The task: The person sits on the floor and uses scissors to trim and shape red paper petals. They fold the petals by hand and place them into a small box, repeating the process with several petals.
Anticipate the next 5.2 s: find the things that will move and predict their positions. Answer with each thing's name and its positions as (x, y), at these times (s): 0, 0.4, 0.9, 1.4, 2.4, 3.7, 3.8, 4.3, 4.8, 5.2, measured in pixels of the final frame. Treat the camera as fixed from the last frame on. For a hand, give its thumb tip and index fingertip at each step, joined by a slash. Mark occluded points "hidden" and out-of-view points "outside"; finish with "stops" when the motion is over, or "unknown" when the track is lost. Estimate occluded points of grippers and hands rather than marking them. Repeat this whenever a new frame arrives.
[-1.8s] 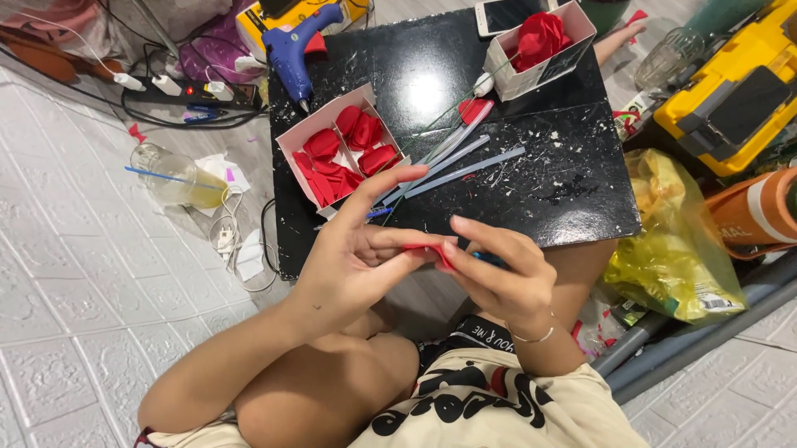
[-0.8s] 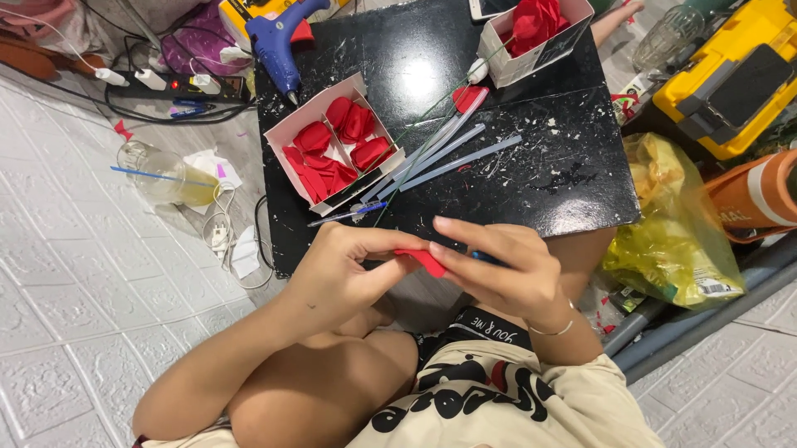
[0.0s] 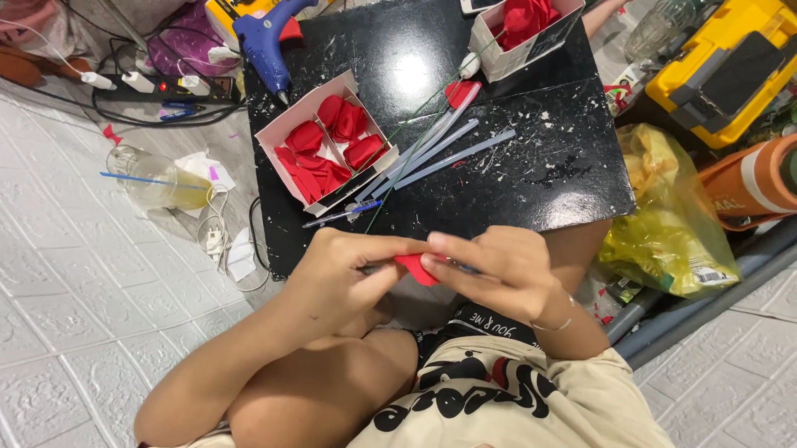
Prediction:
blue-handled scissors: (456, 264) (448, 270) (465, 257) (466, 287) (464, 266) (475, 258) (469, 262) (476, 265) (483, 268) (470, 259)
red paper petal: (418, 266) (433, 273) (434, 255) (445, 283) (438, 276) (438, 282) (430, 276) (408, 228) (415, 258) (410, 272)
left hand: (399, 262)/(424, 253) (415, 274)/(436, 275) (405, 267)/(441, 255) (423, 282)/(432, 288) (404, 271)/(421, 276) (423, 270)/(446, 268) (412, 265)/(438, 258) (389, 228)/(420, 215) (407, 259)/(437, 244) (395, 265)/(423, 251)
right hand: (455, 277)/(434, 270) (429, 273)/(415, 254) (451, 270)/(449, 277) (439, 294)/(432, 257) (445, 276)/(421, 270) (452, 283)/(428, 270) (450, 275)/(430, 270) (509, 275)/(518, 267) (455, 275)/(452, 224) (440, 266)/(414, 260)

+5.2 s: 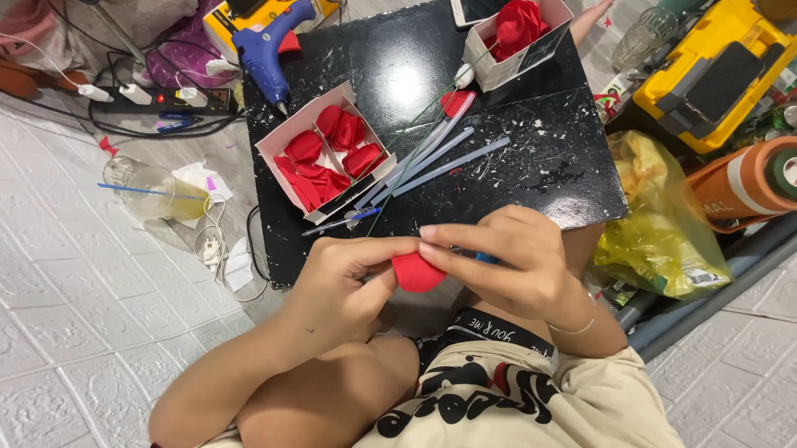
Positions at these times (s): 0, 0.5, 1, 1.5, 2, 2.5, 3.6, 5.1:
blue-handled scissors: (476, 256) (473, 253) (469, 250) (489, 266) (461, 245) (477, 277) hidden (474, 238)
red paper petal: (417, 271) (420, 264) (429, 282) (400, 223) (426, 260) (420, 241) (407, 258) (414, 247)
left hand: (401, 266)/(428, 252) (407, 259)/(438, 246) (417, 271)/(451, 257) (390, 235)/(413, 224) (401, 254)/(421, 250) (392, 245)/(415, 226) (382, 253)/(391, 231) (399, 244)/(420, 230)
right hand: (447, 264)/(421, 258) (449, 257)/(443, 270) (438, 276)/(414, 260) (448, 291)/(445, 278) (425, 258)/(408, 260) (442, 297)/(449, 290) (422, 248)/(390, 229) (447, 244)/(435, 250)

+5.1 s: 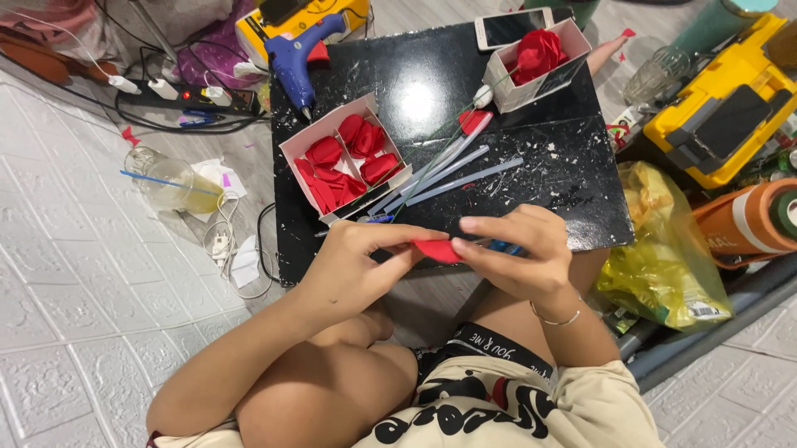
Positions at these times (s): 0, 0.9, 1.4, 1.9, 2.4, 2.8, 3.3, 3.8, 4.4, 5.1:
blue-handled scissors: (493, 245) (488, 265) (483, 261) (474, 272) hidden hidden hidden hidden (495, 253) (458, 244)
red paper petal: (436, 250) (457, 260) (454, 292) (444, 256) (441, 285) (446, 299) (441, 291) (443, 287) (399, 211) (404, 191)
left hand: (421, 246)/(443, 234) (423, 258)/(443, 248) (429, 271)/(449, 271) (415, 246)/(440, 238) (428, 274)/(451, 259) (427, 283)/(449, 276) (422, 277)/(446, 272) (424, 272)/(448, 267) (384, 215)/(406, 202) (376, 201)/(397, 193)
right hand: (467, 249)/(456, 254) (458, 267)/(453, 278) (459, 289)/(438, 269) (485, 277)/(477, 275) (458, 293)/(455, 274) (453, 295)/(442, 275) (453, 284)/(441, 277) (451, 279)/(437, 271) (465, 257)/(482, 219) (455, 235)/(454, 250)

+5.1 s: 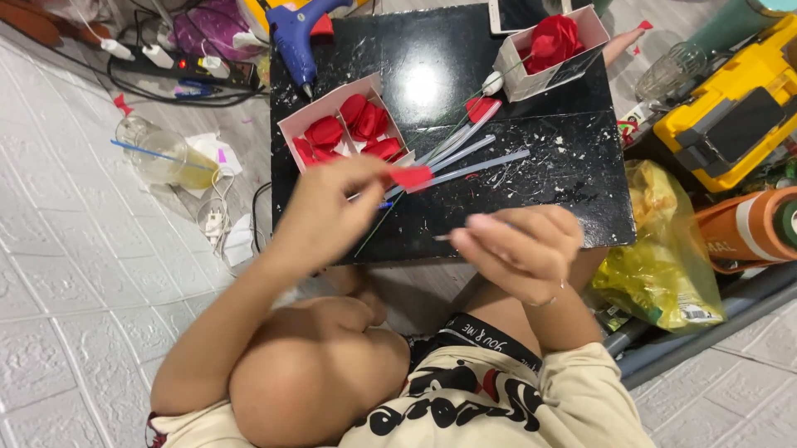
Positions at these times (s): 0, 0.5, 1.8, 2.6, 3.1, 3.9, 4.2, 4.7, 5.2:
blue-handled scissors: (463, 236) (491, 203) (493, 206) (495, 206) (513, 253) (507, 275) (515, 270) (533, 257) (531, 248)
red paper petal: (410, 177) (326, 128) stops
red paper petal: hidden hidden hidden hidden (462, 235) (484, 258) (485, 256) (458, 228) (448, 230)
left hand: (378, 186)/(401, 178) (323, 140)/(312, 123) (340, 162)/(348, 158) (337, 157)/(338, 154) (449, 246)/(464, 243) (456, 248)/(491, 247) (464, 274)/(492, 252) (452, 231)/(458, 223) (454, 247)/(467, 218)
right hand: (461, 227)/(458, 243) (478, 189)/(474, 178) (477, 192)/(474, 179) (477, 194)/(475, 180) (509, 251)/(482, 223) (493, 261)/(482, 243) (494, 256)/(490, 248) (558, 260)/(527, 193) (528, 258)/(540, 247)

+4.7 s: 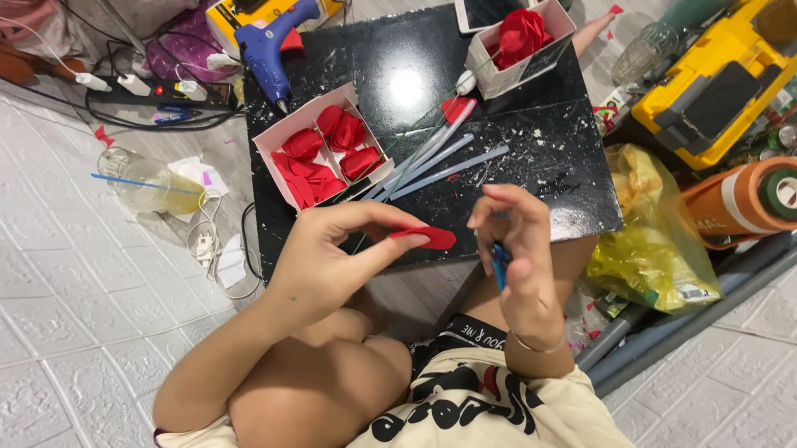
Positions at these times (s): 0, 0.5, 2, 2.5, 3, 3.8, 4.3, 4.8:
blue-handled scissors: (498, 259) (497, 250) (455, 281) (451, 279) (450, 278) (450, 274) stops
red paper petal: (423, 236) (412, 239) (416, 255) (414, 258) stops
left hand: (417, 240)/(423, 231) (418, 256)/(429, 226) (427, 266)/(430, 248) (427, 270)/(431, 252) stops
right hand: (519, 261)/(490, 194) (495, 260)/(506, 248) (434, 333)/(444, 244) (432, 331)/(438, 242) (427, 326)/(440, 240) (429, 314)/(444, 239) (430, 304)/(447, 241) (442, 293)/(454, 245)

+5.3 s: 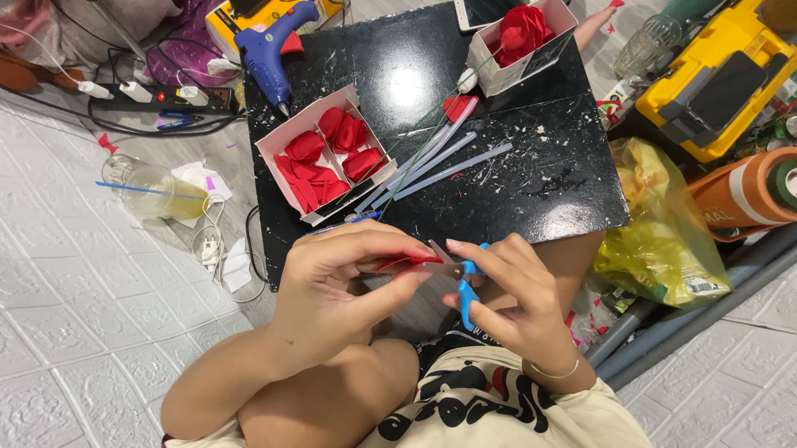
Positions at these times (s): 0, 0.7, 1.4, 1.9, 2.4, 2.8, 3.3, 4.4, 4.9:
blue-handled scissors: (457, 273) (457, 273) (456, 277) (458, 280) (467, 280) (474, 281) (490, 288) (514, 293) (489, 301)
red paper petal: (408, 263) (408, 263) (403, 271) (404, 271) (410, 275) (411, 281) (420, 289) (428, 303) (438, 320)
left hand: (422, 271)/(430, 255) (419, 271)/(427, 255) (419, 280)/(424, 265) (417, 281)/(426, 264) (421, 287)/(433, 269) (424, 294)/(428, 276) (435, 301)/(445, 284) (443, 316)/(454, 302) (432, 317)/(460, 306)
right hand: (450, 290)/(454, 245) (448, 292)/(455, 246) (440, 303)/(450, 244) (451, 294)/(451, 246) (479, 288)/(464, 250) (491, 293)/(470, 252) (511, 293)/(488, 257) (535, 297)/(512, 260) (522, 328)/(481, 258)

